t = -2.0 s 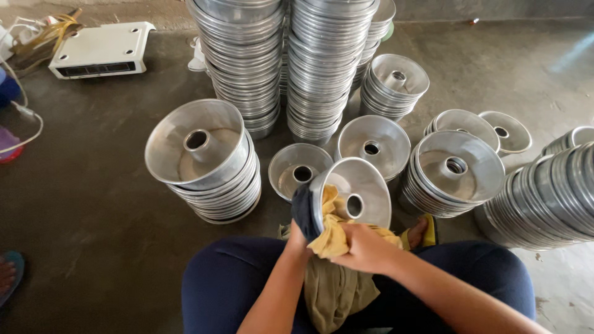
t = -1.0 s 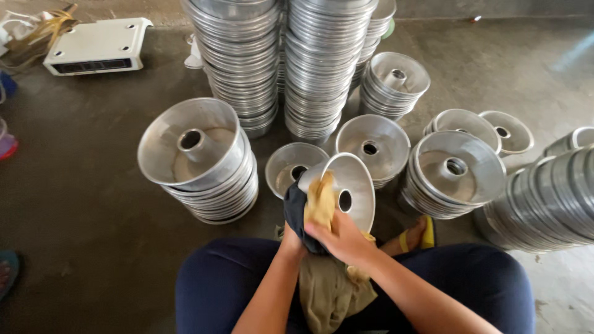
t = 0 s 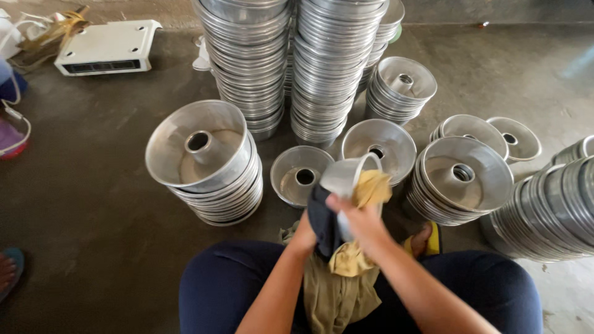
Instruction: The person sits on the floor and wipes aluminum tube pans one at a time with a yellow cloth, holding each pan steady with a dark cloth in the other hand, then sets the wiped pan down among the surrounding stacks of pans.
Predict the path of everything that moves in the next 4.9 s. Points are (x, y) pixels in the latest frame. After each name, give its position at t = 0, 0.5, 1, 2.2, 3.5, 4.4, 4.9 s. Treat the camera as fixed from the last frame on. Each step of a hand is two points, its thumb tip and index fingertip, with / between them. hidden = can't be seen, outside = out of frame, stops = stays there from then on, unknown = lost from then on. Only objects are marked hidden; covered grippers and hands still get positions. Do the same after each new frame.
aluminum tube pan: (353, 190) (353, 190) (356, 188) (341, 201) (192, 101) (198, 147) (198, 147)
yellow cloth: (368, 197) (361, 204) (372, 221) (360, 224) (287, 107) (427, 131) (405, 147)
dark cloth: (322, 219) (321, 217) (334, 215) (311, 215) (309, 210) (331, 222) (332, 232)
left hand: (328, 206)/(331, 196) (322, 202)/(329, 194) (340, 214)/(340, 201) (310, 195)/(316, 184) (290, 191)/(306, 186) (318, 204)/(329, 201) (331, 215)/(335, 213)
right hand: (334, 196)/(342, 180) (332, 189)/(334, 183) (357, 188)/(352, 191) (358, 226)/(341, 216) (253, 90)/(262, 95) (412, 124)/(431, 120) (394, 144)/(401, 137)

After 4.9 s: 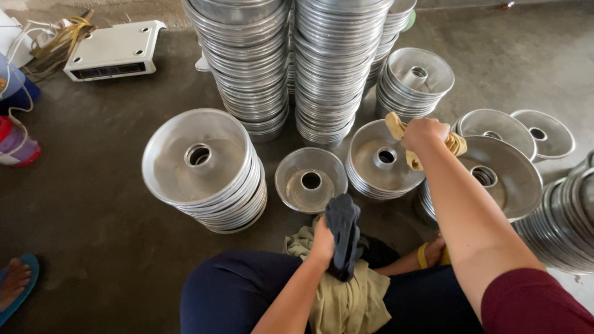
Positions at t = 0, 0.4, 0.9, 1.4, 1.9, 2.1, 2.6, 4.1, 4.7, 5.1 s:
aluminum tube pan: (386, 156) (385, 159) (371, 133) (345, 153) (345, 163) (345, 164) (346, 165) (368, 210) (353, 202) (353, 200)
yellow cloth: (420, 144) (415, 143) (418, 135) (383, 173) (386, 184) (387, 184) (388, 185) (428, 220) (458, 171) (432, 235)
dark cloth: (343, 234) (346, 234) (337, 228) (323, 226) (324, 226) (324, 225) (325, 225) (330, 221) (324, 219) (322, 221)
left hand: (340, 216)/(345, 214) (344, 220)/(347, 216) (324, 208)/(335, 209) (298, 203)/(311, 203) (297, 205)/(312, 200) (297, 204)/(312, 200) (297, 204)/(313, 199) (327, 196)/(344, 187) (314, 190)/(330, 183) (311, 189)/(328, 181)
right hand: (407, 141)/(415, 133) (407, 141)/(411, 132) (419, 123)/(427, 98) (390, 162)/(402, 154) (390, 176)/(399, 164) (390, 175)/(400, 164) (391, 176)/(401, 165) (441, 177)/(458, 201) (519, 119)/(493, 122) (388, 224)/(379, 198)

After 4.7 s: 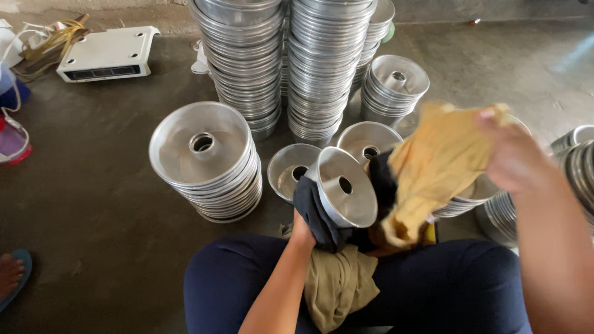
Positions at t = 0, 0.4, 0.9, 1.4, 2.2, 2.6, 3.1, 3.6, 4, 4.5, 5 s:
aluminum tube pan: (343, 187) (343, 187) (358, 202) (348, 214) (357, 186) (329, 177) (341, 186) (347, 192) (348, 195) (348, 186) (345, 180)
yellow cloth: (436, 162) (414, 212) (366, 234) (374, 215) (386, 220) (358, 233) (350, 230) (349, 232) (343, 227) (342, 223) (349, 220)
dark cloth: (316, 213) (313, 215) (338, 221) (331, 225) (333, 216) (304, 205) (307, 210) (304, 213) (300, 209) (306, 201) (312, 204)
left hand: (305, 186)/(320, 180) (303, 185)/(318, 177) (345, 216)/(337, 195) (338, 216)/(322, 192) (344, 215)/(327, 181) (306, 190)/(315, 182) (310, 200)/(314, 188) (308, 199)/(311, 186) (320, 207)/(324, 195) (314, 203)/(312, 189) (331, 211)/(327, 194)
right hand: (485, 114)/(464, 118) (375, 205)/(367, 182) (342, 214)/(342, 205) (338, 200)/(336, 195) (356, 208)/(352, 206) (344, 211)/(343, 206) (336, 238)/(335, 231) (335, 252)/(330, 240) (330, 228)/(331, 218) (321, 228)/(322, 221) (335, 196)/(332, 198)

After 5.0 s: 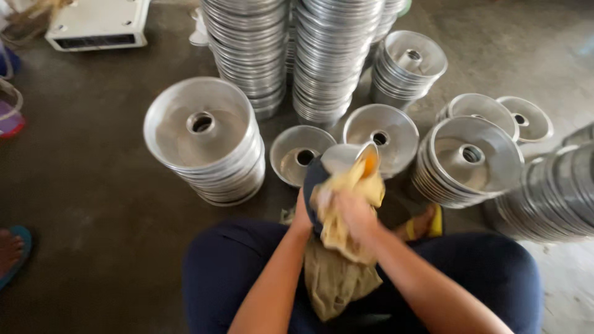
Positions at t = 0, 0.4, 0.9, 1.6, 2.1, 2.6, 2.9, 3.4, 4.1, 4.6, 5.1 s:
aluminum tube pan: (349, 165) (360, 161) (356, 154) (348, 158) (352, 157) (358, 156) (350, 177) (338, 168) (351, 180) (343, 165) (211, 91)
yellow cloth: (351, 206) (367, 203) (363, 205) (363, 199) (360, 200) (366, 198) (347, 222) (418, 150) (369, 219) (392, 189) (304, 142)
dark cloth: (314, 187) (334, 192) (329, 190) (321, 193) (325, 190) (334, 190) (312, 190) (293, 190) (323, 192) (295, 192) (292, 184)
left hand: (333, 195)/(330, 178) (340, 196)/(338, 178) (337, 193)/(339, 176) (333, 199)/(331, 178) (333, 193)/(335, 178) (340, 195)/(336, 175) (323, 179)/(323, 165) (298, 164)/(305, 154) (330, 184)/(329, 165) (303, 164)/(314, 161) (299, 159)/(315, 148)
right hand: (338, 181)/(335, 183) (369, 167)/(358, 169) (358, 172)/(356, 173) (344, 173)/(341, 172) (356, 168)/(348, 167) (360, 173)/(357, 175) (334, 236)/(327, 216) (416, 167)/(423, 141) (353, 163)/(340, 169) (382, 179)/(383, 166) (273, 89)/(281, 85)

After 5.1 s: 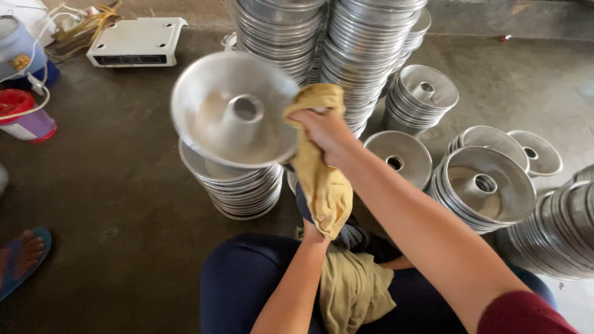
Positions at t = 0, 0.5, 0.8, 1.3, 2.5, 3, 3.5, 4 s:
aluminum tube pan: (238, 109) (221, 136) stops
aluminum tube pan: (398, 161) (398, 161) (398, 161) (398, 161) (353, 142) (349, 150) stops
yellow cloth: (320, 162) (389, 170) (424, 197) (424, 191) (399, 163) (399, 175) (398, 179) (397, 183)
dark cloth: (304, 202) (317, 201) (332, 212) (337, 217) (347, 231) stops
left hand: (312, 178)/(328, 169) (312, 190)/(323, 181) (316, 187)/(327, 183) (322, 193)/(336, 189) (339, 208)/(354, 211) (343, 208)/(355, 209) (339, 208)/(353, 210) (339, 204)/(354, 203)
right hand: (294, 111)/(301, 107) (412, 137)/(409, 133) (413, 175)/(426, 163) (419, 164)/(429, 160) (377, 164)/(391, 163) (374, 178)/(385, 166) stops

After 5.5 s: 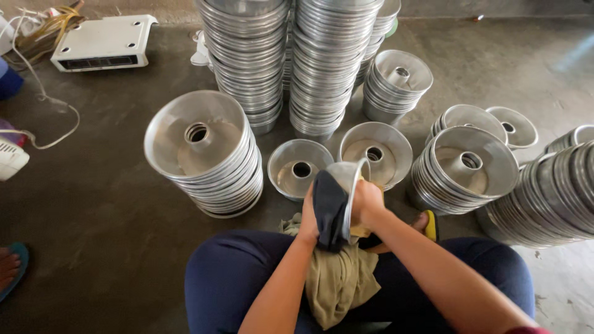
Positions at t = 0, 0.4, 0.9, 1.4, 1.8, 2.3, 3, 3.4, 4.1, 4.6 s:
aluminum tube pan: (348, 193) (351, 197) (337, 179) (361, 192) (356, 179) (357, 173) (363, 189) (344, 176) (342, 173) (337, 187)
yellow cloth: (366, 218) (366, 230) (359, 221) (353, 222) (366, 219) (372, 210) (349, 227) (360, 210) (333, 205) (339, 231)
dark cloth: (329, 210) (331, 211) (322, 201) (316, 202) (330, 212) (333, 210) (316, 198) (314, 206) (306, 208) (297, 207)
left hand: (335, 196)/(329, 177) (325, 190)/(328, 176) (326, 189)/(317, 171) (331, 193)/(334, 183) (340, 219)/(336, 190) (339, 207)/(340, 189) (328, 201)/(321, 182) (329, 199)/(326, 184) (321, 200)/(326, 192) (317, 183)/(320, 169)
right hand: (333, 193)/(337, 188) (340, 204)/(336, 188) (353, 184)/(341, 192) (324, 246)/(324, 234) (357, 186)/(353, 189) (361, 181)/(354, 178) (329, 215)/(325, 202) (340, 203)/(344, 195) (344, 224)/(336, 207) (354, 249)/(334, 223)

